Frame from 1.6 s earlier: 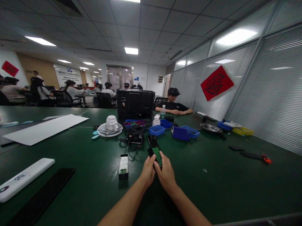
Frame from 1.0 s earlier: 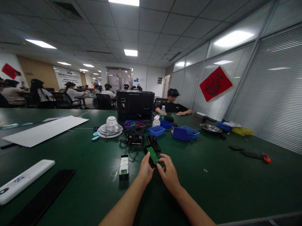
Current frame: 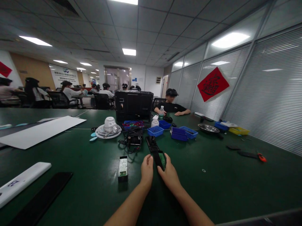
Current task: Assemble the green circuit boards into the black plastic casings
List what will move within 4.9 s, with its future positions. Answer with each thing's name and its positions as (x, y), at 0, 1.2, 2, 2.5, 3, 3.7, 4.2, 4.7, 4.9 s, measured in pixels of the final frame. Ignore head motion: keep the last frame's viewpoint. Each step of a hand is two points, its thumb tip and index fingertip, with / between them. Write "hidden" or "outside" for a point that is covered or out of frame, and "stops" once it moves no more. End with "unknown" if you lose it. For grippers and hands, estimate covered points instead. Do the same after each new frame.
black plastic casing: (159, 161) (199, 159) (189, 158) (166, 160) (138, 163) (142, 160) (144, 161) stops
green circuit board: (162, 160) (201, 157) (191, 157) (167, 159) (139, 161) (143, 160) (146, 159) (148, 159) (155, 154)
left hand: (153, 157)/(152, 156) (156, 162)/(155, 161) (166, 169)/(168, 170) (166, 172)/(168, 169) (159, 173)/(165, 170) (139, 167)/(138, 164) (141, 154)/(146, 156) (140, 154)/(146, 158) (138, 154)/(143, 157)
right hand: (160, 166)/(164, 153) (211, 158)/(211, 159) (188, 160)/(193, 158) unknown

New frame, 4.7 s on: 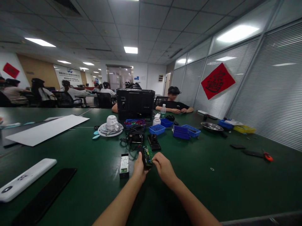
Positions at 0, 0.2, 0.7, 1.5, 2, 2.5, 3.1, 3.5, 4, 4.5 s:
black plastic casing: (145, 158) (145, 158) (146, 158) (147, 158) (151, 158) (176, 154) (187, 153) stops
green circuit board: (148, 156) (156, 152) (169, 158) (194, 153) (203, 156) stops
black plastic casing: (124, 168) (124, 168) (124, 168) (124, 168) (124, 168) (124, 168) (124, 168) (124, 160) (153, 154) (149, 156)
green circuit board: (124, 164) (124, 164) (124, 164) (124, 164) (124, 164) (124, 164) (124, 164) (124, 160) (138, 157) (152, 154)
left hand: (141, 152)/(146, 155) (139, 152)/(144, 154) (141, 151)/(146, 155) (144, 152)/(145, 154) (148, 153)/(150, 155) (154, 158)/(151, 153) (110, 151)/(106, 146) (105, 150)/(102, 146) (147, 154)/(149, 155) (146, 149)/(151, 152)
right hand: (155, 161)/(152, 164) (163, 156)/(162, 159) (180, 162)/(175, 159) (195, 157)/(195, 150) (156, 166)/(159, 151) (177, 160)/(179, 149) (143, 159)/(141, 152) (122, 173)/(122, 166) (154, 159)/(156, 148) (157, 160)/(154, 160)

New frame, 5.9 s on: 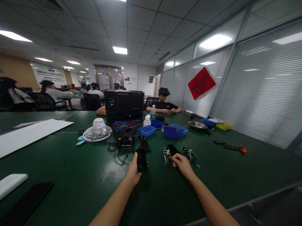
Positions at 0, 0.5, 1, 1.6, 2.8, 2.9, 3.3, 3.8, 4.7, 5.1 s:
black plastic casing: (142, 159) (149, 163) (170, 167) (190, 168) (195, 173) stops
green circuit board: (168, 156) (169, 154) (169, 154) (169, 154) (169, 154) (169, 154) (168, 153) (173, 155) (175, 154) (200, 156)
left hand: (137, 153)/(142, 157) (146, 158)/(150, 159) (144, 160)/(146, 161) (145, 161)/(146, 161) (145, 160)/(146, 161) (145, 160)/(146, 160) (145, 160)/(146, 161) (145, 161)/(146, 161) (145, 160)/(146, 161) (148, 162)/(149, 162)
right hand: (173, 158)/(173, 160) (162, 160)/(161, 155) (174, 174)/(176, 158) (191, 163)/(196, 158) (189, 153)/(192, 149) (188, 150)/(193, 147) (170, 154)/(171, 148) (178, 154)/(180, 147) (173, 159)/(179, 158) (195, 152)/(200, 158)

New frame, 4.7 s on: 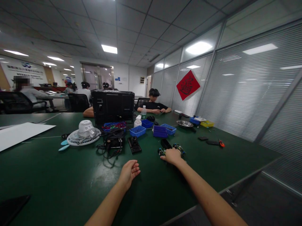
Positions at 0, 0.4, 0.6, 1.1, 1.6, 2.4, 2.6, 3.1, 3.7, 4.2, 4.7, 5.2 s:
black plastic casing: (181, 169) (181, 169) (181, 169) (167, 165) (162, 165) (157, 161) (156, 160) (153, 159) (152, 157) (155, 160) (142, 167) (117, 169)
green circuit board: (162, 153) (183, 152) (190, 159) (173, 157) (168, 157) (162, 155) (161, 155) (159, 155) (157, 156) (158, 159) (144, 166) (117, 166)
left hand: (135, 161)/(136, 162) (138, 162)/(138, 162) (150, 165)/(152, 166) (166, 167)/(166, 163) (161, 160)/(156, 157) (161, 160)/(154, 155) (160, 159)/(155, 154) (156, 158)/(154, 154) (152, 157)/(155, 155) (150, 157)/(156, 159) (185, 199)/(188, 186) (168, 175)/(171, 166)
right hand: (161, 157)/(167, 156) (181, 149)/(185, 154) (188, 154)/(190, 159) (173, 153)/(172, 157) (170, 154)/(169, 157) (164, 159)/(165, 154) (164, 159)/(164, 154) (161, 159)/(161, 155) (158, 159)/(158, 155) (158, 168)/(158, 161) (142, 177)/(141, 169) (149, 148)/(151, 143)

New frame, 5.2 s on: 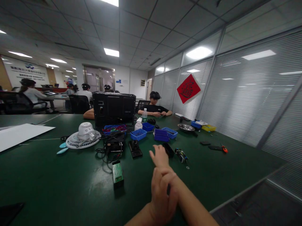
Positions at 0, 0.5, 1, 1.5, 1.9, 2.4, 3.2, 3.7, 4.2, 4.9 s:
black plastic casing: (168, 150) (162, 153) (152, 165) (150, 164) (150, 164) (147, 165) (147, 166) (149, 166) (174, 157) (147, 170)
green circuit board: (181, 156) (181, 156) (177, 154) (180, 153) (162, 156) (150, 158) (148, 165) (150, 164) (175, 154) (148, 167)
left hand: (173, 185)/(176, 175) (152, 165)/(152, 163) (148, 162)/(152, 163) (145, 161)/(150, 164) (147, 160)/(150, 162) (149, 161)/(150, 159) (142, 159)/(150, 163) (144, 161)/(152, 163) (155, 167)/(157, 169) (175, 190)/(183, 198)
right hand: (151, 153)/(153, 148) (164, 157)/(168, 152) (177, 152)/(177, 153) (179, 154)/(181, 158) (163, 161)/(164, 158) (154, 163)/(155, 158) (157, 169)/(153, 166) (152, 174)/(152, 166) (175, 159)/(178, 157) (148, 176)/(150, 166)

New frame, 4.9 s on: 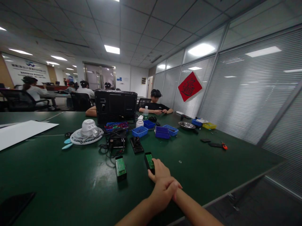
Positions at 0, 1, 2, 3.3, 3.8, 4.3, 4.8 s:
black plastic casing: (150, 163) (121, 167) (113, 169) (123, 162) (132, 162) stops
green circuit board: (151, 161) (121, 164) (113, 166) hidden (135, 160) (146, 158) (164, 157)
left hand: (177, 181)/(183, 189) (138, 166)/(144, 168) (90, 181)/(84, 179) (119, 168)/(120, 166) (129, 155)/(135, 159) stops
right hand: (150, 170)/(152, 161) (122, 177)/(126, 157) (112, 185)/(115, 165) (127, 168)/(132, 155) (138, 166)/(135, 167) (153, 160)/(153, 163) (170, 158)/(170, 160)

